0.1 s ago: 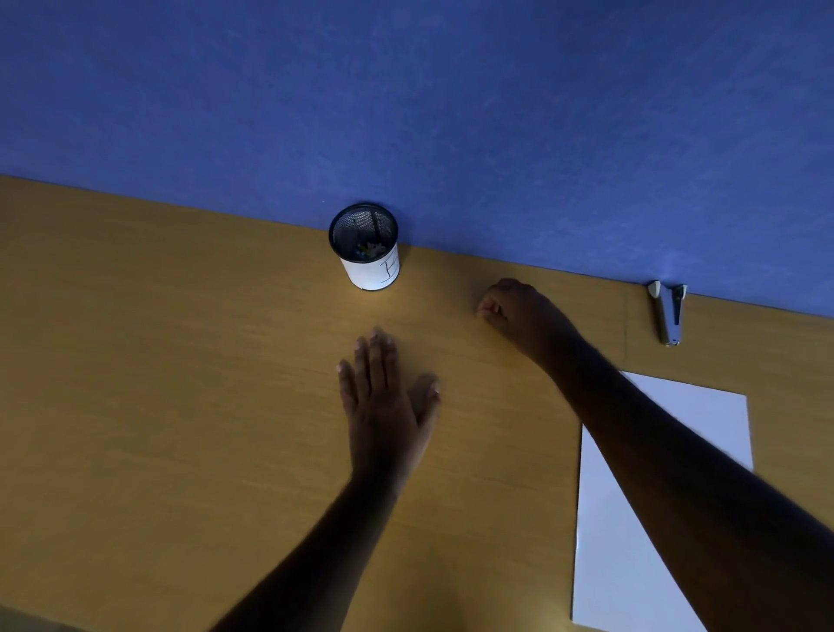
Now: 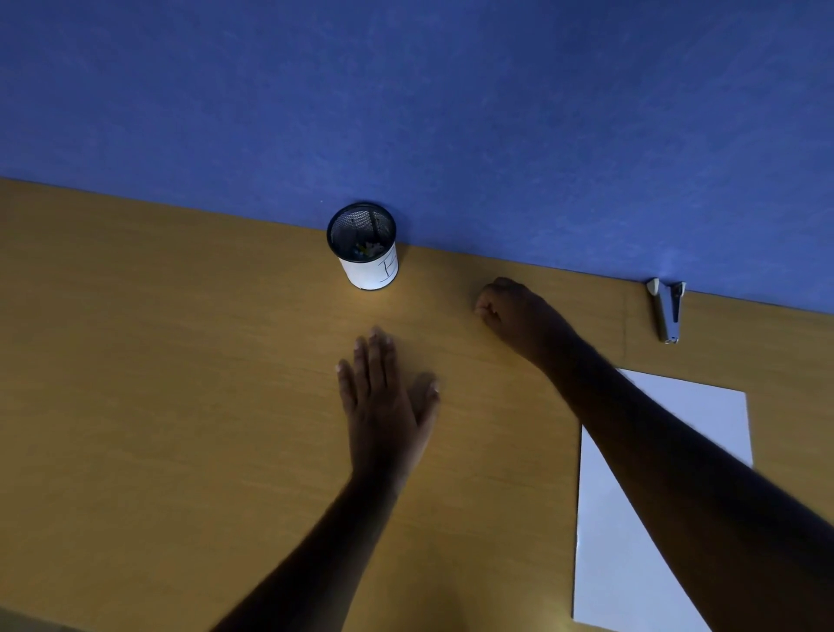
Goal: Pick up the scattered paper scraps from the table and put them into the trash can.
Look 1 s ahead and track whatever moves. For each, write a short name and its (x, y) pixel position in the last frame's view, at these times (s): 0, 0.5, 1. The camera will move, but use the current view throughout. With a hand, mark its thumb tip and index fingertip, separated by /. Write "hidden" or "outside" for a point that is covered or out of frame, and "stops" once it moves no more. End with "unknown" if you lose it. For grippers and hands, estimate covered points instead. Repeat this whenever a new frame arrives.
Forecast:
small paper scrap: (478, 310) (491, 296) (376, 217)
right hand: (481, 306)/(482, 311) (493, 295)/(492, 296) (384, 215)/(392, 220)

